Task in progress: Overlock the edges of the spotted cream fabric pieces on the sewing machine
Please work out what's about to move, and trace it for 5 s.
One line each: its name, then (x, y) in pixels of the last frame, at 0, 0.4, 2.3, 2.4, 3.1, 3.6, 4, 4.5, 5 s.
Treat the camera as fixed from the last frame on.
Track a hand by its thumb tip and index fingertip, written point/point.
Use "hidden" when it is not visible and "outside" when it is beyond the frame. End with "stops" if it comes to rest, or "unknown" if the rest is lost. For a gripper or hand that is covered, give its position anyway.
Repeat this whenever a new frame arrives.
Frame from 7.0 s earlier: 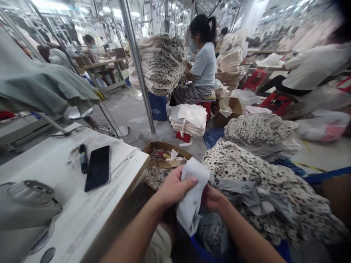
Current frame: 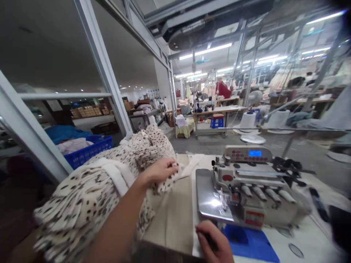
short spotted cream fabric piece: (167, 179) (179, 228) hidden hidden (165, 223) (199, 261) (182, 244) (170, 232) (187, 232)
long spotted cream fabric strip: hidden hidden (91, 146) (93, 145) (116, 129) (163, 185) (161, 210) (155, 213) (142, 210)
black thread snips: hidden (210, 238) hidden hidden hidden (198, 203) (208, 233) (191, 219) hidden
left hand: (176, 168)/(175, 170) (183, 216)/(183, 218) (109, 136)/(106, 133) unknown

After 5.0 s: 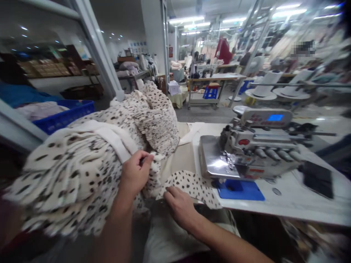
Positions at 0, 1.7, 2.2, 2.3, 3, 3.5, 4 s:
long spotted cream fabric strip: (154, 175) (175, 171) (178, 170) (178, 168) (166, 173) (157, 174) (156, 167)
black thread snips: hidden hidden hidden hidden hidden (223, 205) (210, 178)
left hand: (152, 156)/(150, 159) (192, 176)/(185, 173) (196, 177)/(183, 172) (195, 176)/(183, 172) (190, 174)/(184, 174) (186, 178)/(183, 178) (192, 178)/(186, 163)

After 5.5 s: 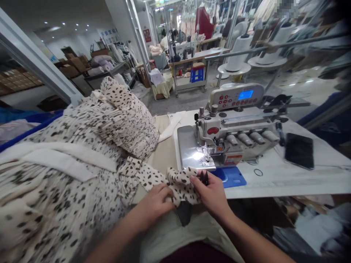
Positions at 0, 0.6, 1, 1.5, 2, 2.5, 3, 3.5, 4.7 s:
short spotted cream fabric piece: (184, 184) (184, 191) (189, 189) (190, 189) (191, 190) (193, 188) (199, 187) (201, 187) (201, 190)
long spotted cream fabric strip: (140, 177) (134, 176) (138, 171) (137, 172) (138, 172) (141, 171) (147, 167) (153, 165) (154, 164)
black thread snips: (204, 178) (200, 180) (204, 178) (204, 178) (206, 178) (210, 176) (221, 176) stops
left hand: (170, 205)/(175, 207) (179, 183)/(181, 183) (186, 178)/(182, 176) (190, 175)/(184, 174) (190, 175)/(191, 166) (194, 172)/(195, 163) (204, 163)/(203, 163) (204, 167)/(211, 165) (208, 165)/(210, 167)
right hand: (191, 175)/(192, 179) (187, 180)/(186, 181) (188, 178)/(188, 179) (189, 177)/(187, 177) (193, 176)/(188, 176) (197, 177)/(194, 178) (207, 169)/(207, 177) (208, 169)/(208, 178) (210, 167)/(211, 178)

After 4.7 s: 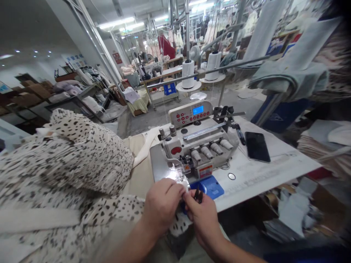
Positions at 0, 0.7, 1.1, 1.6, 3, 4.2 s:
short spotted cream fabric piece: (180, 221) (180, 213) (180, 218) (181, 218) (178, 202) (176, 231)
black thread snips: (198, 197) (200, 187) (194, 187) (192, 187) (201, 189) (191, 206)
left hand: (180, 190)/(183, 191) (181, 198)/(184, 194) (182, 198)/(184, 193) (182, 199)/(185, 193) (183, 200)/(182, 186) (169, 201)/(175, 193)
right hand: (183, 190)/(188, 201) (203, 189)/(198, 191) (197, 188)/(197, 189) (195, 187)/(198, 192) (205, 194)/(197, 187) (184, 209)/(182, 200)

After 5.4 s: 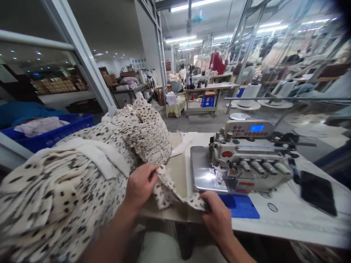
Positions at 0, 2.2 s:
short spotted cream fabric piece: (189, 199) (155, 191)
long spotted cream fabric strip: (163, 188) (134, 188)
left hand: (154, 173)/(160, 170) (79, 73)/(83, 80)

